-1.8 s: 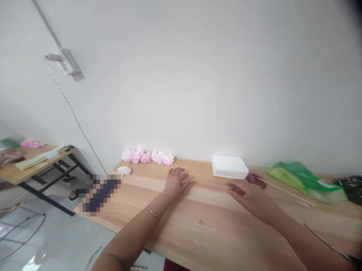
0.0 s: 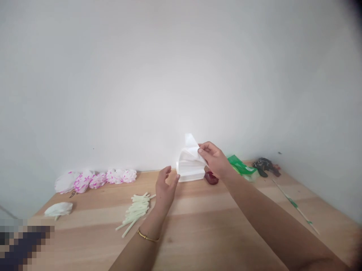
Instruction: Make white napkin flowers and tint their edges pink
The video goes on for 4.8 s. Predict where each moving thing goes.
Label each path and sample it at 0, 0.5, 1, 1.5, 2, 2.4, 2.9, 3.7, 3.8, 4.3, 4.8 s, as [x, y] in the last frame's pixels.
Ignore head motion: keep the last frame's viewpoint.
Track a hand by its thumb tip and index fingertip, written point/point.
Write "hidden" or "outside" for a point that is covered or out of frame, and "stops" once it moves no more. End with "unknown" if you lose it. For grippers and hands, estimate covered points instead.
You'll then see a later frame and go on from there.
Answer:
white paper napkin: [191, 151] [197, 160] [189, 168] [185, 169] [189, 154] [196, 155] [185, 168] [186, 172] [184, 171] [190, 182] [188, 181]
left hand: [177, 175]/[171, 167] [182, 162]/[185, 160] [179, 166]/[181, 162] [181, 160]/[180, 159] [182, 161]/[180, 160] [170, 159]/[167, 156] [172, 161]/[177, 157] [177, 162]/[184, 160] [174, 161]/[181, 160] [188, 175]/[193, 176] [177, 168]/[177, 180]
right hand: [198, 150]/[199, 152] [200, 144]/[200, 145] [191, 191]/[193, 174] [186, 177]/[182, 165] [193, 143]/[189, 142] [192, 146]/[190, 153] [191, 160]/[187, 153] [187, 167]/[182, 162] [190, 164]/[185, 161] [192, 166]/[191, 170] [196, 172]/[194, 165]

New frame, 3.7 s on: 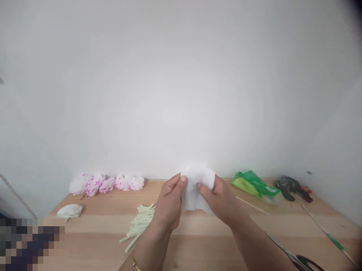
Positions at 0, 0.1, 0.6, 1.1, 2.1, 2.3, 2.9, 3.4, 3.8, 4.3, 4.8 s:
white paper napkin: [197, 188] [194, 187] [200, 201] [198, 199] [199, 185] [200, 193] [190, 201] [194, 211] [184, 193] [185, 199] [182, 202]
black-handled scissors: [294, 258] [294, 258] [294, 258] [294, 258] [294, 258] [294, 258] [294, 258] [301, 265] [288, 264] [256, 264] outside
left hand: [187, 176]/[194, 174] [184, 176]/[191, 174] [199, 193]/[205, 194] [187, 184]/[186, 196] [187, 184]/[189, 185] [187, 185]/[188, 187] [193, 198]/[193, 191] [194, 208]/[194, 195] [188, 191]/[184, 183] [186, 194]/[187, 191] [184, 196]/[186, 193]
right hand: [197, 183]/[192, 176] [201, 179]/[195, 176] [204, 183]/[202, 187] [208, 190]/[205, 181] [210, 178]/[206, 178] [213, 175]/[211, 181] [259, 237]/[254, 236] outside/[302, 265] unknown

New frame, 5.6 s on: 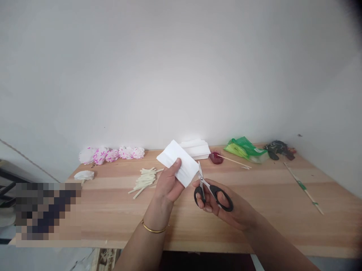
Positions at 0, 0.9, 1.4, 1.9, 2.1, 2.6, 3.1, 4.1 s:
white paper napkin: [178, 162] [180, 166] [180, 166] [179, 164] [180, 166] [182, 168] [183, 167] [188, 171]
black-handled scissors: [208, 189] [206, 195] [207, 197] [209, 199] [209, 201] [209, 202] [211, 202] [215, 207]
left hand: [181, 158]/[185, 156] [193, 174]/[193, 173] [194, 176]/[193, 174] [196, 177]/[193, 173] [197, 179]/[191, 171] [201, 181]/[197, 176] [202, 182]/[196, 170] [207, 188]/[205, 181]
right hand: [222, 193]/[197, 190] [218, 199]/[197, 193] [219, 204]/[194, 192] [220, 206]/[197, 198] [217, 208]/[199, 201] [212, 211]/[196, 199] [213, 208]/[201, 203] [218, 211]/[203, 208]

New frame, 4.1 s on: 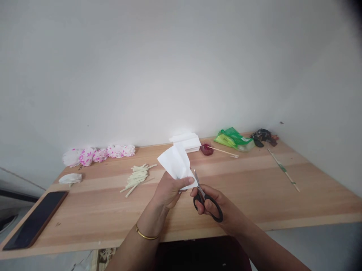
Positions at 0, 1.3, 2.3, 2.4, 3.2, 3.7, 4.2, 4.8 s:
white paper napkin: [177, 165] [180, 167] [179, 168] [180, 168] [180, 169] [184, 167] [185, 182] [184, 213]
black-handled scissors: [203, 197] [202, 197] [202, 196] [202, 196] [203, 196] [207, 197] [214, 223] [223, 259]
left hand: [196, 180]/[194, 173] [192, 172]/[190, 176] [194, 174]/[189, 177] [194, 174]/[189, 177] [196, 175]/[191, 178] [201, 176]/[197, 179] [208, 195]/[204, 197] [177, 224]/[188, 200]
right hand: [206, 201]/[194, 199] [200, 202]/[192, 199] [204, 201]/[196, 196] [204, 200]/[197, 197] [204, 201]/[197, 197] [210, 201]/[199, 196] [221, 233]/[202, 213] outside/[204, 236]

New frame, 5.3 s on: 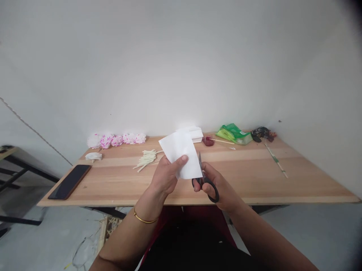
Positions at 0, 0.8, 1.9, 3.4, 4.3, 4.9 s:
white paper napkin: [181, 154] [180, 150] [184, 151] [190, 160] [193, 161] [193, 162]
black-handled scissors: [204, 179] [196, 166] [197, 163] [206, 175] [208, 173] [206, 171]
left hand: [188, 156]/[189, 153] [190, 152]/[190, 155] [193, 153]/[193, 156] [196, 156]/[194, 158] [200, 158]/[199, 157] [201, 159]/[200, 159]
right hand: [204, 186]/[196, 177] [197, 167]/[191, 169] [198, 163]/[193, 166] [199, 178]/[202, 176] [207, 173]/[196, 170] [207, 172]/[196, 170]

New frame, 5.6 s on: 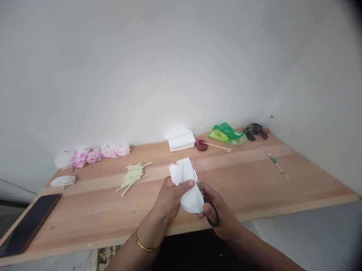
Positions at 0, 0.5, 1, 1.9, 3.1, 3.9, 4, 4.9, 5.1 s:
white paper napkin: [187, 185] [186, 186] [187, 185] [188, 184] [189, 194] [190, 198] [190, 198] [191, 202] [191, 202]
left hand: [196, 181]/[194, 179] [194, 178]/[193, 180] [197, 179]/[194, 181] [190, 185]/[193, 179] [195, 179]/[194, 179] [197, 184]/[195, 183] [197, 185]/[196, 183] [199, 190]/[197, 189] [198, 190]/[196, 190]
right hand: [206, 206]/[198, 202] [205, 210]/[194, 199] [207, 206]/[193, 196] [207, 209]/[202, 200] [206, 218]/[201, 202] [207, 217]/[198, 201] [207, 216]/[197, 201] [206, 213]/[192, 196] [206, 213]/[197, 200]

